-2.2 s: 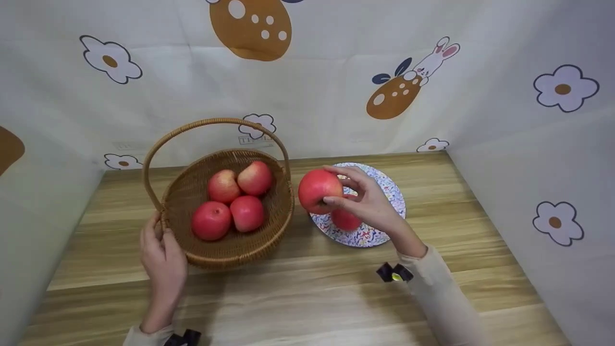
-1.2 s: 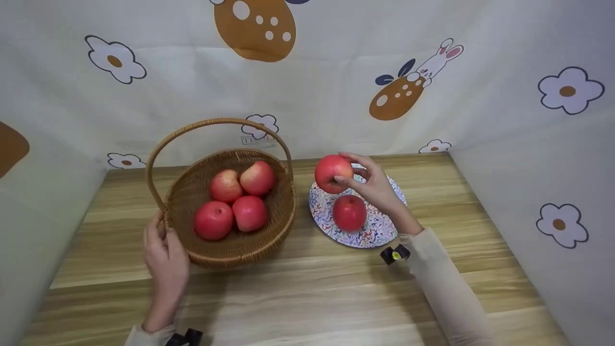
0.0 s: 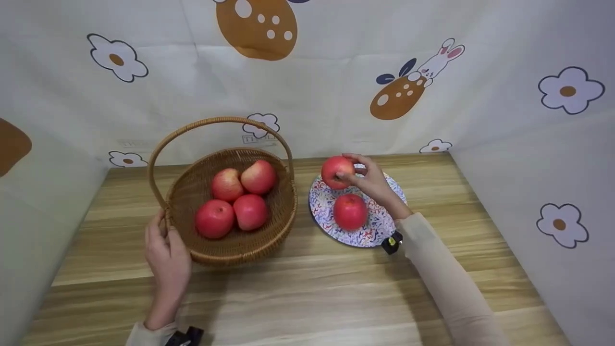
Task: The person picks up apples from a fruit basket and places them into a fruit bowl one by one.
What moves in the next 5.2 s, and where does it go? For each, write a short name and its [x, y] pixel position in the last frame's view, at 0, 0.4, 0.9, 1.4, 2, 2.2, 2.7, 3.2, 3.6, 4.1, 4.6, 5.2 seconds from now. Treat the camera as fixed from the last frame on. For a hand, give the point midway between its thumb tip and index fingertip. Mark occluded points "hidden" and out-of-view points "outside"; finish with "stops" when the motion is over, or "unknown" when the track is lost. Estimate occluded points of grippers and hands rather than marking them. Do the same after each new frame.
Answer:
red apple: [337, 172] [334, 177] [332, 183] [330, 186] [329, 187] [331, 185] stops
right hand: [336, 168] [332, 172] [329, 179] [330, 180] [329, 177] [330, 176] [333, 176] [331, 171] [330, 166] [320, 166] [306, 172] [281, 182]

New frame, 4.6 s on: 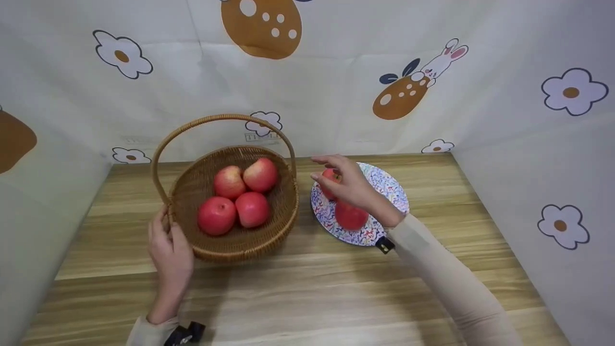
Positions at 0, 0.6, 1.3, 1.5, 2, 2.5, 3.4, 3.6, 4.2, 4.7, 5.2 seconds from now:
red apple: [252, 210] [252, 210] [252, 210] [252, 210] [252, 210] [252, 210] [251, 211] [252, 212] [255, 214] [255, 218] [253, 223]
right hand: [309, 171] [284, 180] [262, 190] [261, 190] [251, 195] [246, 199] [237, 212] [238, 214] [240, 219] [241, 224] [242, 227]

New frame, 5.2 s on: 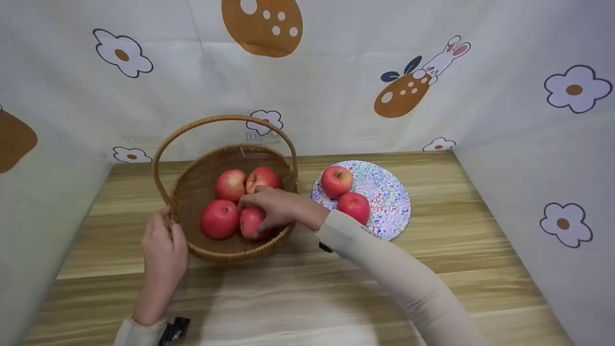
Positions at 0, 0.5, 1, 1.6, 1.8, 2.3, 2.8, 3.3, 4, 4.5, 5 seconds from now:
red apple: [255, 222] [251, 226] [248, 224] [247, 221] [247, 220] [252, 213] [260, 208] [273, 204] [288, 197] [299, 190] [311, 186]
right hand: [244, 226] [241, 230] [240, 227] [240, 223] [242, 221] [245, 215] [255, 208] [269, 204] [286, 197] [298, 193] [311, 188]

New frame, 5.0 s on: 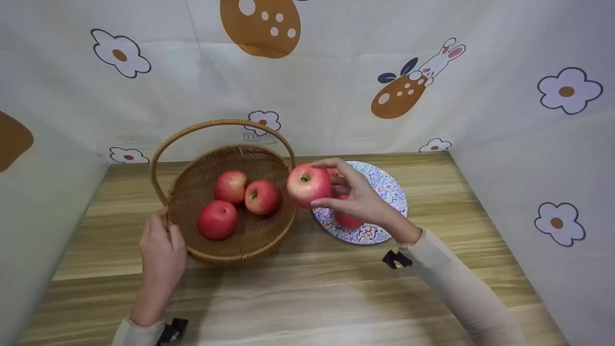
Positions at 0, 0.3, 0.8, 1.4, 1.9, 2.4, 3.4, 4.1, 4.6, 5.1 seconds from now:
red apple: [308, 185] [315, 182] [326, 174] [337, 164] [346, 160] [354, 159] [363, 162] [364, 171] stops
right hand: [308, 188] [316, 185] [326, 175] [337, 165] [345, 161] [353, 158] [362, 163] [362, 172] stops

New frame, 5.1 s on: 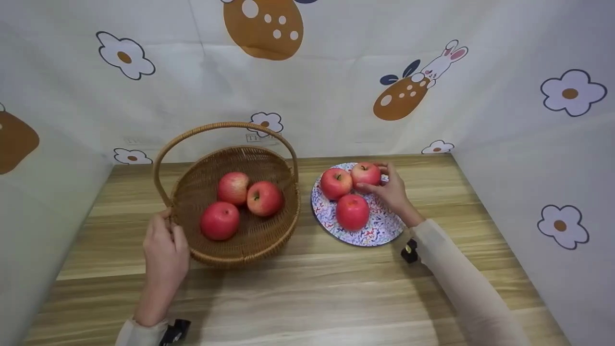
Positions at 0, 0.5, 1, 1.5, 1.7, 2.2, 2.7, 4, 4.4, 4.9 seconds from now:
right hand: [363, 177] [363, 178] [362, 175] [364, 169] [361, 167] [348, 164] [332, 170] [292, 187] [278, 187] [263, 188]

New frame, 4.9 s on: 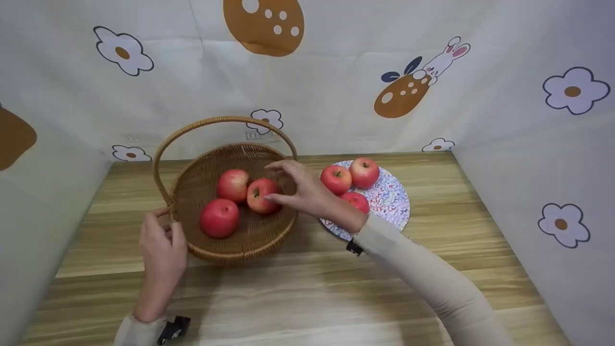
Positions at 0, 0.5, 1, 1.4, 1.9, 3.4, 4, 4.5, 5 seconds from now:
red and yellow apple: [264, 195] [264, 195] [264, 195] [264, 197] [263, 199] [259, 208] stops
right hand: [263, 185] [253, 185] [247, 187] [246, 190] [246, 197] [246, 210] stops

